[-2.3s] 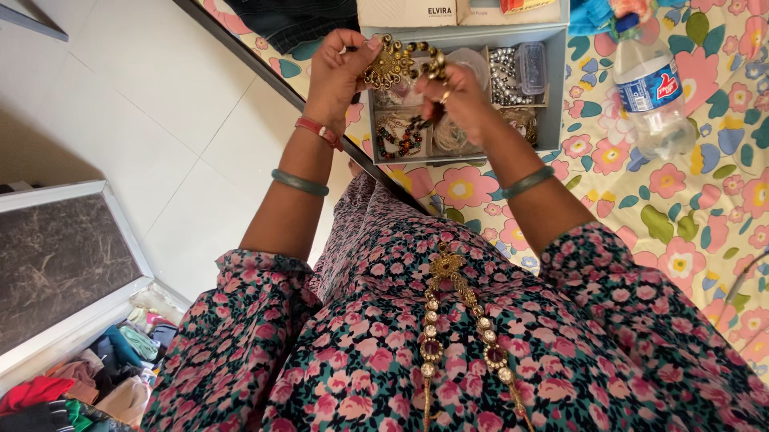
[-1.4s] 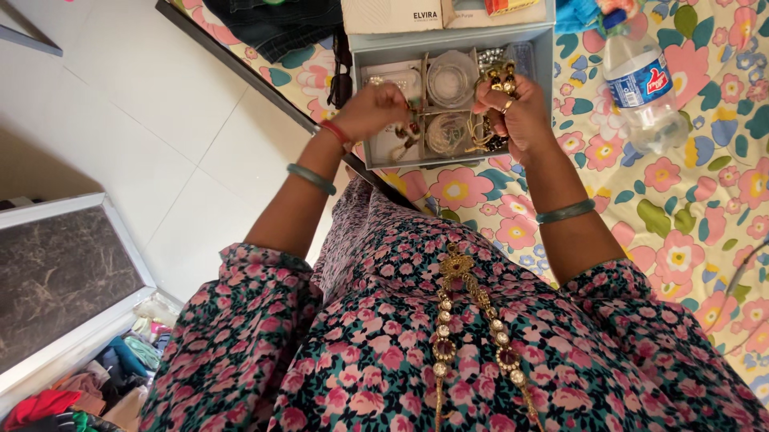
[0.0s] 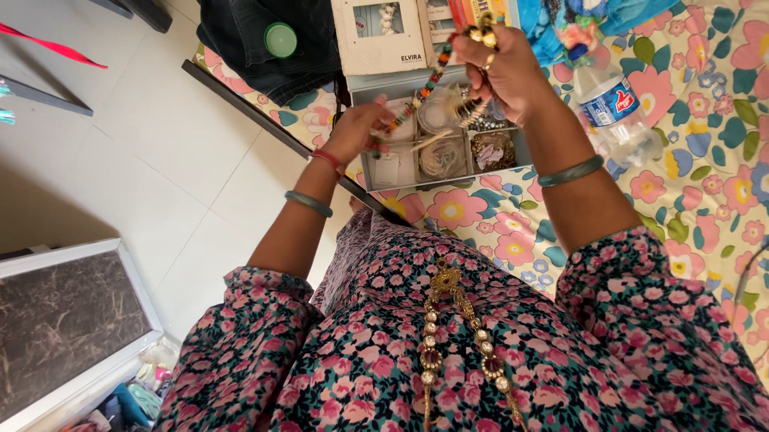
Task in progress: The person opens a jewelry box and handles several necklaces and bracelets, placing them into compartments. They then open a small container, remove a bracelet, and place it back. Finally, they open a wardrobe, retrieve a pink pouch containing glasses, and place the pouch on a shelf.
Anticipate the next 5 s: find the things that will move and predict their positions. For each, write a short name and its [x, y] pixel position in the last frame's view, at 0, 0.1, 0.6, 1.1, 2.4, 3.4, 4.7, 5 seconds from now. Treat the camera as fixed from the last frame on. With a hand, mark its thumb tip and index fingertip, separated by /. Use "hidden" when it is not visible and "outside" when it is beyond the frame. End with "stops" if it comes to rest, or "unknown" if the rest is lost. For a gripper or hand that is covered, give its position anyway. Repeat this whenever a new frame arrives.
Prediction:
gold pendant necklace with dark beads: [484, 32] [458, 36] [459, 42] [517, 43] [531, 63] [464, 61] [451, 105] [457, 107]
multicolored bead and pearl necklace: [427, 90] [424, 103] [389, 96] [400, 101] [415, 105] [400, 130] [405, 152] [397, 146]
left hand: [384, 98]/[394, 117] [402, 103]/[399, 89] [376, 56]/[372, 63] [371, 94]/[370, 102] [363, 112]/[377, 110] [371, 147]/[375, 137] [400, 162]/[397, 167] [394, 168]/[388, 160]
right hand: [461, 44]/[463, 54] [435, 54]/[438, 59] [439, 65]/[449, 73] outside/[499, 5] [509, 41]/[515, 51] [443, 77]/[448, 79] [439, 121]/[441, 120] [471, 80]/[445, 118]

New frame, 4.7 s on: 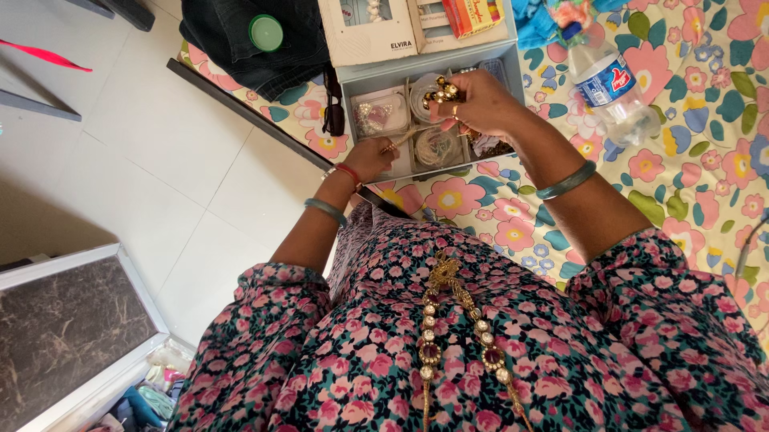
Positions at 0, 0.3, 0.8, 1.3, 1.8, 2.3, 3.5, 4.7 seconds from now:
gold pendant necklace with dark beads: [443, 92] [451, 92] [422, 118] [423, 135] [400, 142] [396, 144] [386, 154] [403, 160]
multicolored bead and pearl necklace: [399, 143] [390, 137] [385, 163] [385, 163] hidden hidden hidden hidden
left hand: [395, 153]/[391, 159] [389, 159]/[382, 151] [416, 102]/[427, 111] [406, 147]/[399, 155] [378, 170]/[386, 154] [357, 170]/[367, 148] [382, 160]/[384, 143] [415, 174]/[392, 183]
right hand: [432, 110]/[434, 108] [463, 65]/[438, 105] [419, 122]/[416, 135] [454, 134]/[463, 130] [465, 99]/[467, 99] [507, 58]/[510, 72] [395, 139]/[404, 136] [444, 160]/[449, 133]

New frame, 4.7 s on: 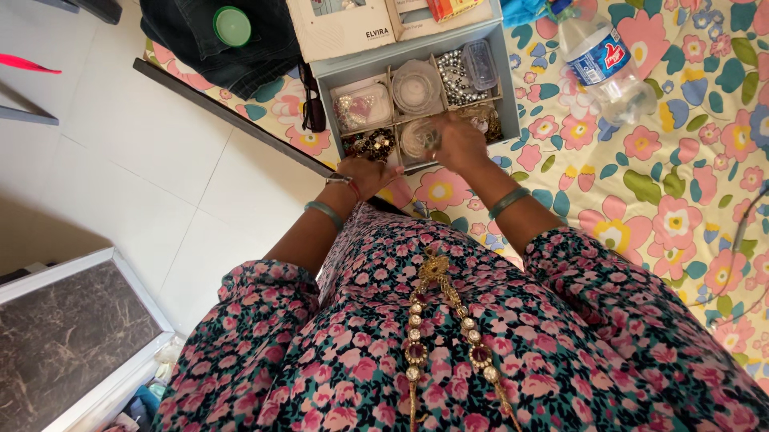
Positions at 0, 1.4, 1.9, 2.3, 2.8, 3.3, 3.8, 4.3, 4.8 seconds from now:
small round clear container of beads: [421, 139] [399, 116] [382, 108] [376, 108] [363, 125] [367, 136] [349, 135] [391, 105] [410, 113]
round clear plastic lid: [421, 138] [401, 112] [384, 104] [377, 105] [364, 122] [368, 133] [349, 132] [395, 101] [418, 105]
left hand: [400, 170]/[377, 179] [369, 85]/[412, 91] [348, 76]/[396, 80] [345, 76]/[394, 83] [337, 81]/[386, 94] [349, 97]/[388, 109] [339, 96]/[374, 111] [353, 85]/[387, 80] [378, 93]/[408, 90]
right hand: [429, 154]/[433, 125] [404, 143]/[404, 65] [398, 88]/[408, 82] [417, 52]/[411, 86] [397, 93]/[403, 109] [385, 132]/[407, 133] [381, 153]/[388, 130] [388, 139]/[412, 72] [412, 143]/[420, 67]

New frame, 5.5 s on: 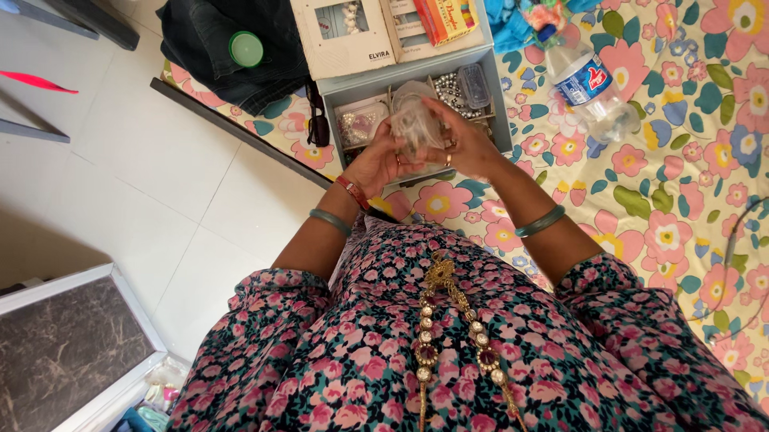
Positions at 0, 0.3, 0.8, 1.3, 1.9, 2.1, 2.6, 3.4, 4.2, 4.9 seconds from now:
small round clear container of beads: [416, 131] [423, 139] [425, 141] [417, 130] [427, 138] [425, 140] [421, 134] [423, 121] [450, 95] [432, 96]
round clear plastic lid: [424, 125] [436, 138] [438, 139] [428, 125] [439, 138] [438, 139] [432, 130] [430, 119] [454, 92] [450, 99]
left hand: [403, 136]/[408, 114] [427, 165]/[425, 118] [439, 172]/[424, 123] [443, 156]/[404, 109] [444, 178]/[420, 116] [443, 179]/[422, 119] [432, 169]/[417, 117] [441, 158]/[417, 93] [439, 131]/[426, 96] [426, 89]/[422, 66]
right hand: [420, 164]/[425, 95] [435, 174]/[420, 106] [447, 170]/[421, 107] [429, 148]/[425, 107] [438, 149]/[426, 107] [437, 145]/[427, 110] [438, 165]/[420, 103] [443, 154]/[424, 80] [435, 132]/[463, 56] [431, 143]/[453, 60]

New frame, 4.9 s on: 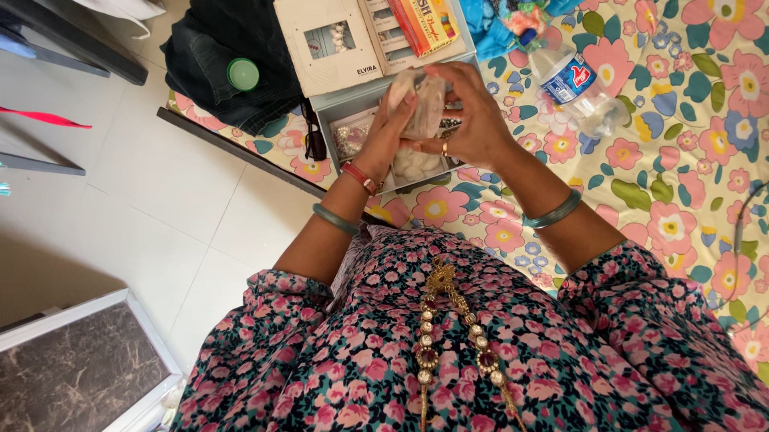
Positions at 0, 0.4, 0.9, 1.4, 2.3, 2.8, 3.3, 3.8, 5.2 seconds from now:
small round clear container of beads: [415, 103] [411, 113] [423, 127] [426, 137] [402, 123] [394, 128] [391, 127] [396, 127] [418, 142]
round clear plastic lid: [430, 104] [429, 116] [432, 123] [433, 129] [462, 72] [461, 73] [461, 73] [461, 73] [420, 137]
left hand: [409, 98]/[406, 77] [413, 108]/[407, 82] [405, 92]/[433, 115] [404, 106]/[438, 129] [366, 104]/[410, 102] [363, 107]/[405, 111] [358, 107]/[403, 106] [361, 104]/[409, 114] [399, 124]/[421, 126]
right hand: [417, 148]/[431, 69] [416, 148]/[418, 84] [413, 132]/[409, 80] [436, 161]/[408, 99] [462, 83]/[462, 55] [406, 148]/[400, 124] [414, 155]/[407, 143] [404, 130]/[407, 102] [413, 145]/[419, 103]

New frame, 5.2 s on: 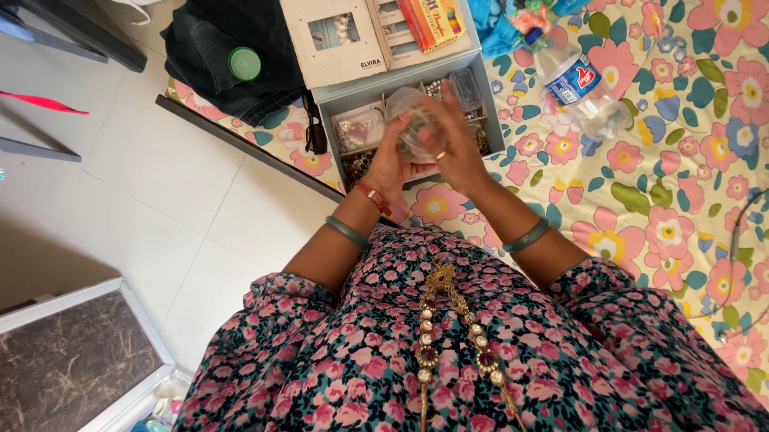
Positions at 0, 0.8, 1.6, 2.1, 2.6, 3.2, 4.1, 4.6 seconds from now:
small round clear container of beads: [421, 136] [420, 143] [413, 156] [415, 154] [415, 154] hidden hidden hidden
round clear plastic lid: [423, 131] [422, 139] [413, 154] [415, 153] [415, 153] hidden hidden hidden
red and yellow bangle box: [431, 23] [431, 23] [431, 23] [431, 23] [428, 17] [381, 110] [378, 117] [356, 117]
left hand: [401, 117]/[424, 120] [394, 130]/[393, 135] [382, 122]/[383, 121] [371, 115]/[373, 115] [345, 123]/[348, 121] [345, 104]/[389, 97] [331, 112]/[366, 101] [355, 109]/[362, 101]
right hand: [415, 139]/[422, 97] [421, 144]/[431, 120] [421, 162]/[432, 138] [425, 87]/[440, 86] [421, 49]/outside [394, 155]/[418, 96] [413, 145]/[419, 110] [370, 177]/[386, 107]

